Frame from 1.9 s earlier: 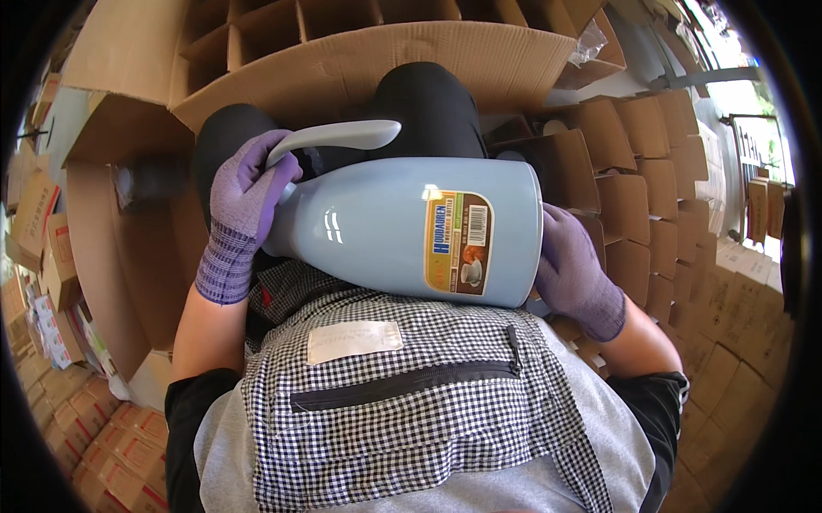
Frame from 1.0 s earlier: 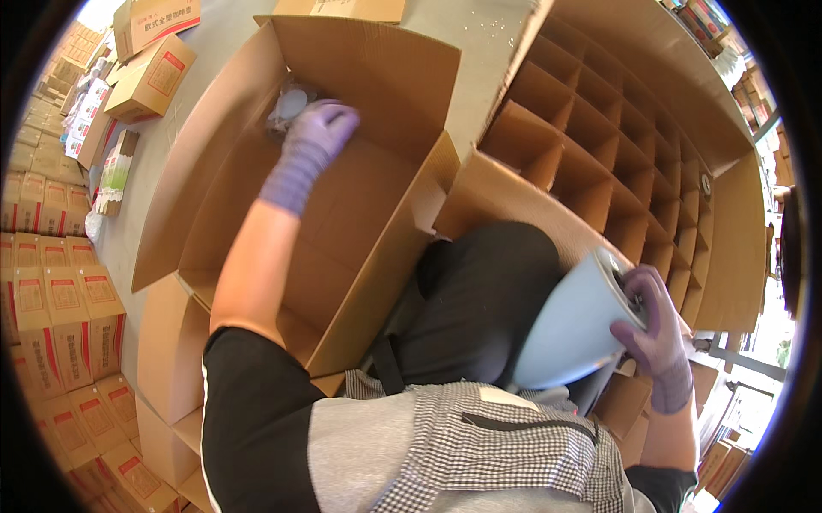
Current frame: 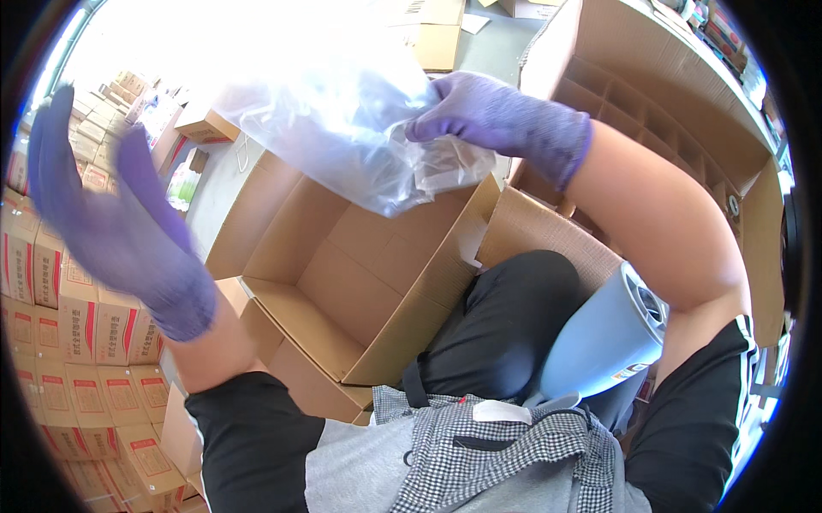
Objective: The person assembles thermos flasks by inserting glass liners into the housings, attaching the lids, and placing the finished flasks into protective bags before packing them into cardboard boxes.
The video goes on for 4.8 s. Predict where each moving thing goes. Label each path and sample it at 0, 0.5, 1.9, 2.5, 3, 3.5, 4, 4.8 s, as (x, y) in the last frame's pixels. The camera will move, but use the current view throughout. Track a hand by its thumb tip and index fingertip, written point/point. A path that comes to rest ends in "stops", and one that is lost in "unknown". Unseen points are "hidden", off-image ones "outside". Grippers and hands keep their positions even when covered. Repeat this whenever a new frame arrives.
light blue thermos flask: (601, 340) (601, 340) (598, 347) (598, 330) hidden outside outside hidden
clear plastic bag: (353, 135) (598, 133) (588, 343) (604, 378) hidden outside outside hidden
left hand: (116, 126)/(74, 97) (637, 202)/(639, 190) (512, 422)/(524, 415) (475, 356)/(481, 346) (663, 500)/(667, 495) (629, 444)/(635, 411) (629, 438)/(633, 405) (579, 392)/(590, 380)
right hand: (411, 135)/(413, 124) (661, 211)/(667, 182) (582, 442)/(588, 435) (628, 350)/(628, 342) unknown

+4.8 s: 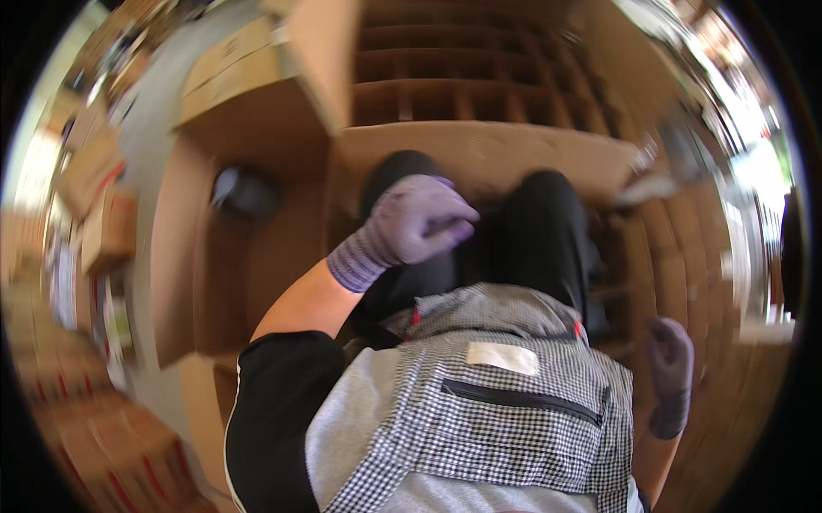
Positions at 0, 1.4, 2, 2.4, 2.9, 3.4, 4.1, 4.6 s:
light blue thermos flask: (247, 194) (431, 157) (541, 172) (519, 158) (520, 170) (512, 182) (498, 203) (504, 181)
round grey screw-on base cap: hidden (438, 43) (550, 123) (527, 102) (525, 118) (508, 107) (493, 128) (496, 114)
left hand: (464, 232)/(468, 218) (437, 308)/(370, 244) (538, 165)/(532, 114) (495, 132)/(505, 96) (519, 134)/(505, 119) (464, 86)/(490, 103) (458, 125)/(461, 128) (286, 83)/(331, 44)
right hand: (652, 343)/(652, 327) (485, 55)/(472, 58) (571, 109)/(545, 105) (570, 114)/(542, 104) (542, 93)/(514, 106) (643, 139)/(574, 83) (555, 111)/(520, 110) (619, 80)/(586, 45)

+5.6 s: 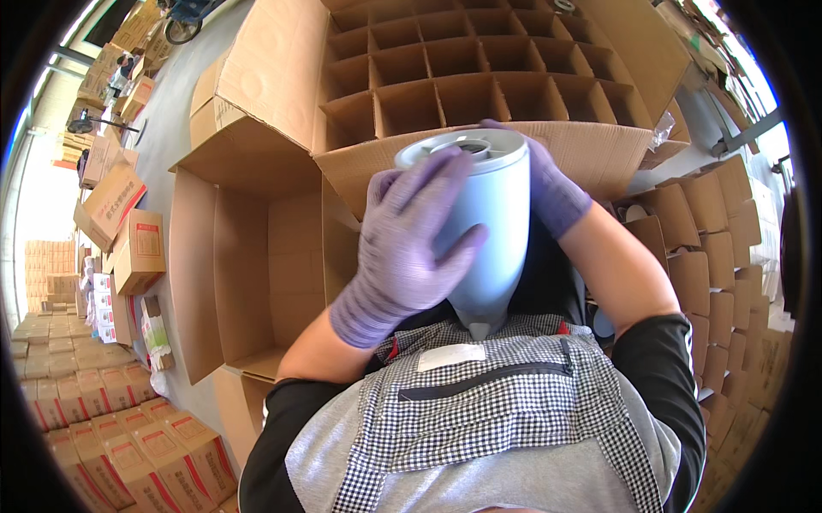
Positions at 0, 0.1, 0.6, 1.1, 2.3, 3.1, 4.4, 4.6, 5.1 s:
light blue thermos flask: (482, 231) (480, 219) (481, 174) (470, 196) (469, 201) (443, 193) (489, 171) (489, 171) (588, 242)
round grey screw-on base cap: (465, 150) (478, 140) (476, 110) (470, 131) (452, 42) hidden hidden (431, 76) (431, 76)
silver glass liner: hidden hidden hidden hidden hidden hidden (560, 84) (575, 111) (629, 235)
white sealing ring: (564, 4) (564, 4) (564, 4) (564, 4) (564, 4) (566, 8) (459, 38) (496, 73) (555, 232)
left hand: (470, 230)/(458, 158) (432, 212)/(403, 129) (434, 159)/(492, 98) (437, 110)/(425, 92) (450, 49)/(449, 45) (562, 0)/outside (451, 16)/(448, 48) (345, 34)/(342, 38) (541, 321)/(566, 193)
right hand: (502, 125)/(471, 124) (536, 115)/(500, 103) (544, 103)/(512, 80) (554, 144)/(517, 86) (462, 63)/(473, 45) (441, 112)/(414, 116) (599, 161)/(619, 84) (637, 167)/(604, 139) (673, 266)/(658, 244)

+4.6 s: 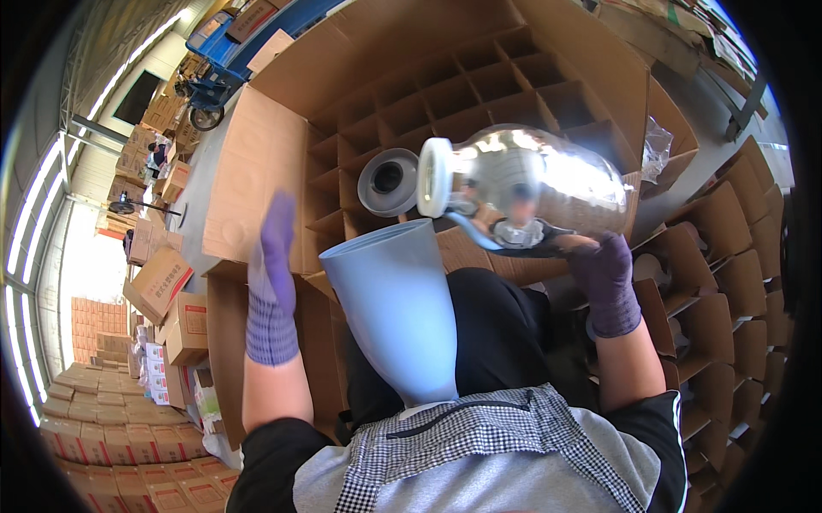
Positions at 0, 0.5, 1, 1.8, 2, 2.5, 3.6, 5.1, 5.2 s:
light blue thermos flask: (398, 314) (516, 364) (510, 369) (505, 382) (499, 382) (491, 388) (421, 332) (393, 368) (387, 368)
round grey screw-on base cap: (392, 181) (392, 181) (392, 181) (392, 181) (392, 181) (392, 181) (392, 181) (425, 280) (418, 281)
silver glass liner: (529, 190) (628, 299) hidden hidden hidden hidden hidden hidden hidden
white sealing ring: (434, 177) (545, 312) hidden hidden hidden hidden hidden hidden hidden
left hand: (254, 225)/(281, 191) (472, 434)/(494, 313) (390, 377)/(395, 336) (396, 360)/(387, 324) (390, 364)/(385, 333) (385, 367)/(382, 337) (404, 360)/(405, 336) (352, 377)/(388, 294) (352, 377)/(391, 297)
right hand: (611, 235)/(571, 209) (678, 327)/(666, 296) (572, 378)/(576, 337) (591, 390)/(596, 358) (585, 395)/(593, 358) (575, 402)/(584, 357) (442, 307)/(413, 269) (434, 226)/(414, 203) (429, 245)/(394, 231)

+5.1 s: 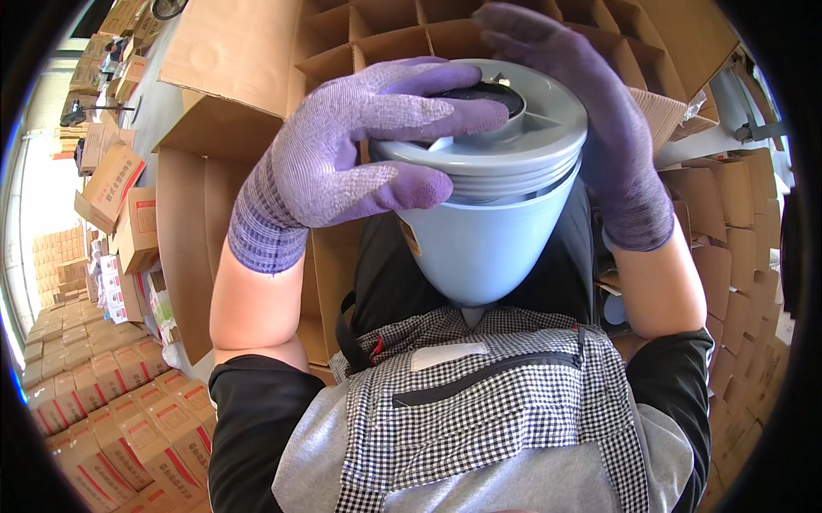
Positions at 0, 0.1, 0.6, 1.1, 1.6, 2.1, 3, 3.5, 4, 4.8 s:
light blue thermos flask: (482, 224) (483, 223) (488, 206) (483, 208) (468, 191) (484, 187) (462, 185) (478, 192) (444, 168) (454, 181)
round grey screw-on base cap: (480, 122) (476, 120) (460, 125) (456, 131) (445, 105) (470, 103) (458, 103) (495, 104) (431, 105) (450, 148)
left hand: (439, 231)/(472, 111) (442, 231)/(474, 116) (447, 183)/(452, 120) (441, 202)/(458, 142) (490, 132)/(462, 62) (446, 172)/(433, 64) (449, 124)/(440, 63) (476, 129)/(479, 71) (366, 98)/(393, 90) (426, 182)/(419, 154)
right hand: (565, 37)/(518, 12) (559, 55)/(502, 26) (514, 104)/(492, 49) (526, 94)/(480, 89) (521, 70)/(470, 82) (537, 125)/(446, 79) (549, 93)/(480, 81) (543, 65)/(480, 64) (535, 120)/(476, 84) (561, 120)/(499, 128)

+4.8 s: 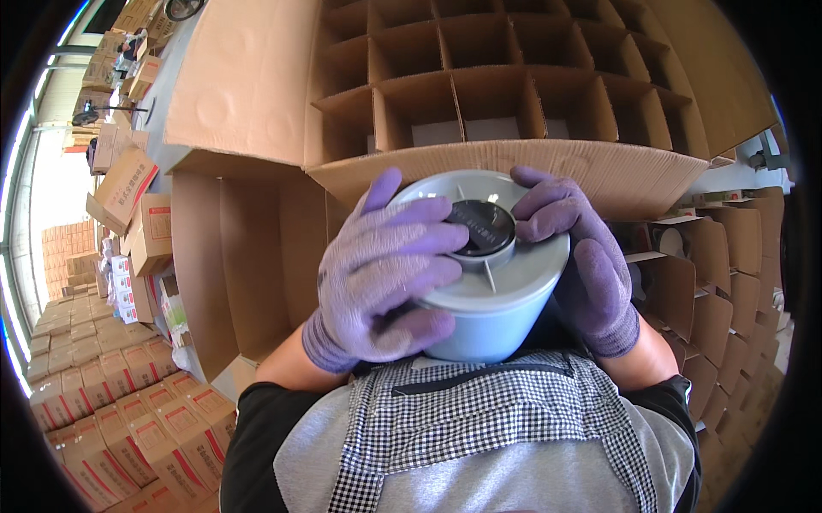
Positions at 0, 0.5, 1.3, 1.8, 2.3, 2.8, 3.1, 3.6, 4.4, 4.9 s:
light blue thermos flask: (482, 301) (560, 350) (575, 376) (572, 425) (571, 429) (555, 384) (552, 346) (424, 153) (529, 262) (594, 224)
round grey screw-on base cap: (478, 237) (657, 359) (673, 398) (640, 460) (635, 455) (617, 395) (574, 331) (438, 55) (529, 172) (603, 119)
clear plastic bag: hidden hidden hidden hidden hidden hidden hidden hidden (372, 264) (407, 206)
left hand: (454, 299)/(448, 260) (525, 277)/(514, 231) (532, 282)/(530, 275) (573, 325)/(587, 305) (569, 316)/(581, 295) (522, 294)/(530, 284) (480, 254)/(496, 238) (366, 221)/(358, 206) (503, 360)/(519, 334) (439, 202)/(433, 193)
right hand: (598, 252)/(532, 237) (652, 372)/(657, 352) (668, 409)/(660, 393) (651, 490)/(644, 501) (653, 480)/(642, 500) (636, 436)/(647, 422) (646, 369)/(662, 329) (699, 155)/(697, 135) (601, 169)/(584, 155) (655, 144)/(631, 132)

